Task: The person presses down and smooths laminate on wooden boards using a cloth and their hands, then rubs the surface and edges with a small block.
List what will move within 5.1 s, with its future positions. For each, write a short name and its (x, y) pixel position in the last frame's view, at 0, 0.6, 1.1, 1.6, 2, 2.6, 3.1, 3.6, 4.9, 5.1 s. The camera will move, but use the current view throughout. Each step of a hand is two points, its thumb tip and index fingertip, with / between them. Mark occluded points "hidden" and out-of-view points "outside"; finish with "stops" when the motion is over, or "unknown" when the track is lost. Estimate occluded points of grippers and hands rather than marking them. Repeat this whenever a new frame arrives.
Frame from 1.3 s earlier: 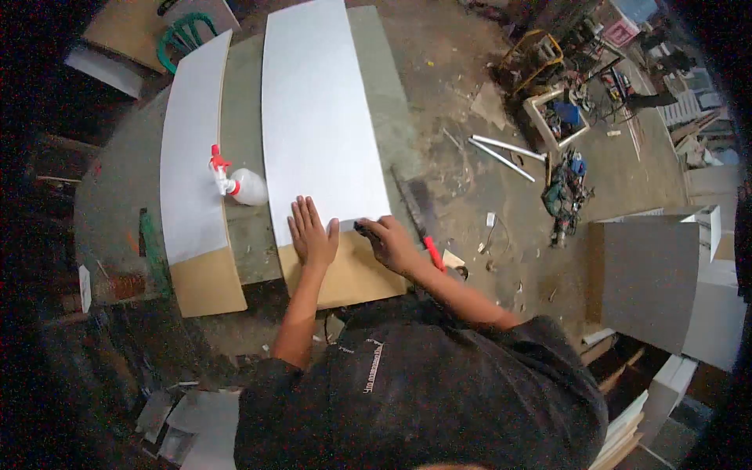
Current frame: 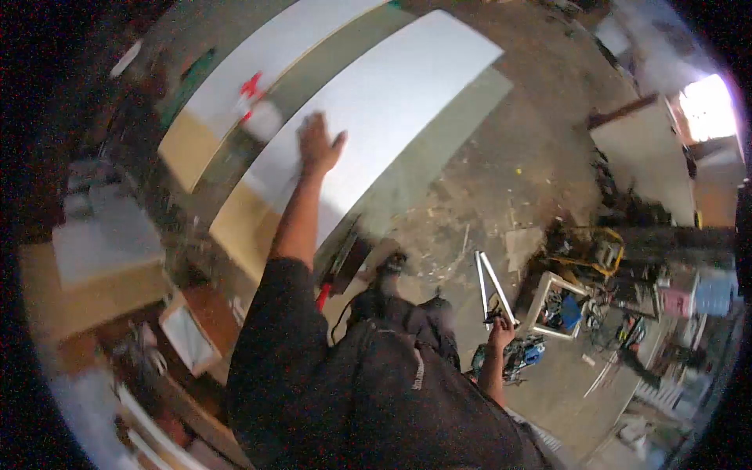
small dark block: (495, 317) (532, 272) (554, 241) (560, 153) (561, 202) (564, 132) (543, 103) (448, 59) (443, 32) (456, 20)

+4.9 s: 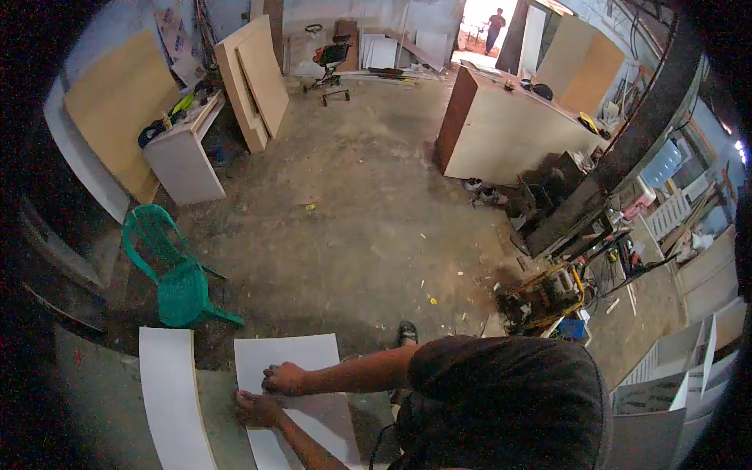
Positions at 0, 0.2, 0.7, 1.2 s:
small dark block: (268, 378) (260, 341) (283, 373) hidden
left hand: (241, 391)/(238, 395) (243, 391)/(241, 396) (226, 358)/(226, 369) (215, 355)/(230, 372)
right hand: (273, 388)/(271, 385) (264, 352)/(263, 348) (294, 386)/(287, 381) (255, 373)/(249, 368)

